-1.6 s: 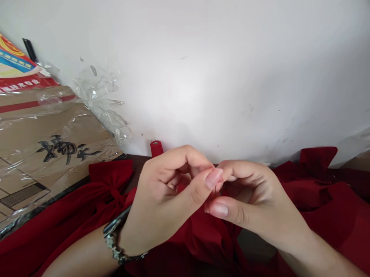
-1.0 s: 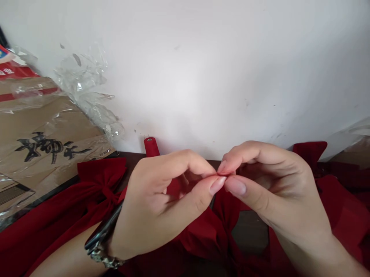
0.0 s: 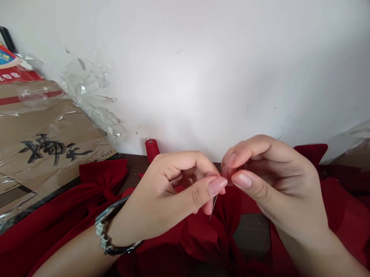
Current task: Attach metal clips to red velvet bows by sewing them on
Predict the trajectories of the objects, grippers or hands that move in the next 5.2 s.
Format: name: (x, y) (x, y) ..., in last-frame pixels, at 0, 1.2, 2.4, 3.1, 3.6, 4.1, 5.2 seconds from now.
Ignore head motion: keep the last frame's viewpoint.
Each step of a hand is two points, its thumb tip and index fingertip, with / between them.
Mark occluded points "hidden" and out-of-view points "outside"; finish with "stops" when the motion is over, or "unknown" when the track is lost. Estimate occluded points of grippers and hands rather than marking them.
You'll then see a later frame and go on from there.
sewing needle: (213, 207) (204, 202) hidden hidden hidden hidden hidden
strand of red thread: (229, 183) (224, 174) hidden hidden (230, 183) (229, 181) (226, 180)
left hand: (234, 185)/(218, 198) (215, 174)/(209, 192) (213, 178)/(217, 191) (220, 181)/(227, 196) (221, 182)/(230, 201) (218, 179)/(220, 194) (215, 179)/(217, 191)
right hand: (232, 174)/(233, 169) (238, 183)/(238, 169) (223, 189)/(224, 175) (228, 199)/(234, 188) (226, 188)/(230, 186) (229, 189)/(233, 187) (225, 187)/(227, 188)

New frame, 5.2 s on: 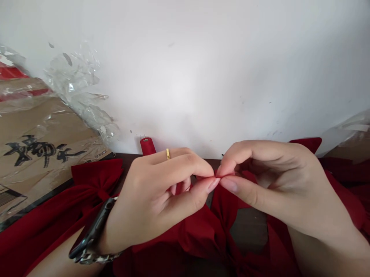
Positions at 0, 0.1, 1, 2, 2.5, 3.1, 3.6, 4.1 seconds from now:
strand of red thread: (219, 177) (219, 176) (224, 169) (221, 177) (221, 174) (217, 168) (226, 158) (235, 151)
left hand: (208, 176)/(210, 189) (208, 178)/(209, 188) (205, 175)/(206, 186) (209, 177)/(209, 191) (208, 172)/(206, 188) (213, 168)/(207, 180) (214, 170)/(208, 183) (218, 179)/(209, 186)
right hand: (218, 184)/(220, 186) (219, 183)/(222, 185) (242, 138)/(231, 133) (230, 175)/(236, 191) (243, 170)/(242, 174) (228, 171)/(227, 181) (248, 146)/(249, 158) (259, 127)/(259, 140)

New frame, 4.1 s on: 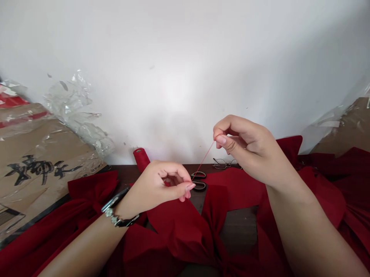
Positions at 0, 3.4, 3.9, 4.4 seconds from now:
strand of red thread: (204, 158) (223, 134) (226, 143) (234, 152)
left hand: (194, 184)/(187, 191) (143, 167)/(139, 169) (144, 181)/(142, 183) (151, 187)/(149, 184)
right hand: (216, 137)/(221, 148) (302, 105)/(307, 106) unknown

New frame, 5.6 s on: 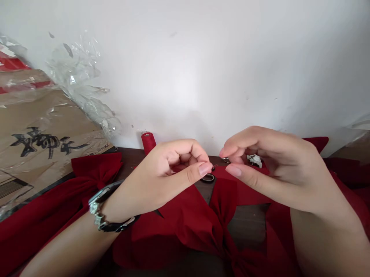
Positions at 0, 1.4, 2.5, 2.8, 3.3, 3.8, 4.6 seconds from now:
strand of red thread: (216, 164) (217, 178) (220, 180) (219, 180) (217, 177) stops
left hand: (213, 166)/(204, 178) (218, 180)/(208, 190) (218, 184)/(211, 193) (217, 183)/(210, 194) (214, 178)/(205, 189) (212, 175)/(199, 188) (212, 177)/(200, 189)
right hand: (227, 167)/(225, 163) (226, 176)/(227, 189) (232, 176)/(238, 194) (229, 177)/(230, 188) (222, 179)/(224, 185) (225, 176)/(221, 178) (224, 173)/(222, 183)

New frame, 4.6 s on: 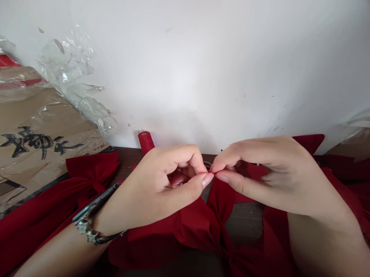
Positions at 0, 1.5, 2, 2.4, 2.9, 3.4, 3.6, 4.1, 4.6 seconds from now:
strand of red thread: (213, 173) hidden hidden hidden (207, 155) (202, 149) (201, 147) (202, 152) (206, 146)
left hand: (208, 175)/(196, 188) (195, 169)/(202, 178) (196, 167)/(199, 183) (198, 179)/(204, 183) (205, 149)/(196, 154) (200, 142)/(196, 136) (199, 146)/(193, 133) (202, 156)/(184, 138) (202, 151)/(202, 149)
right hand: (220, 172)/(218, 181) (198, 155)/(204, 162) (197, 161)/(207, 169) (200, 168)/(213, 176) (216, 157)/(215, 167) (210, 154)/(208, 158) (213, 156)/(203, 156) (207, 153)/(210, 161) (212, 148)/(214, 155)

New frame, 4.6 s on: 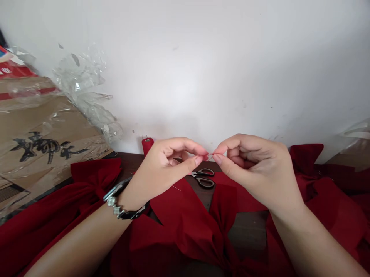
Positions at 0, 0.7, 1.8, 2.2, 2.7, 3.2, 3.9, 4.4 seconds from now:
strand of red thread: (210, 155) (209, 160) (207, 164) (208, 165) (209, 167) (208, 166) (206, 164) hidden
left hand: (206, 159)/(207, 157) (208, 165)/(210, 170) (198, 169)/(204, 177) (198, 168)/(204, 175) (199, 171)/(205, 175) (198, 169)/(205, 176) (197, 168)/(203, 175) (193, 164)/(198, 171)
right hand: (216, 157)/(218, 163) (213, 163)/(213, 167) (207, 166)/(214, 167) (210, 169)/(215, 171) (211, 169)/(214, 174) (212, 170)/(215, 175) (209, 167)/(208, 173) (214, 164)/(205, 158)

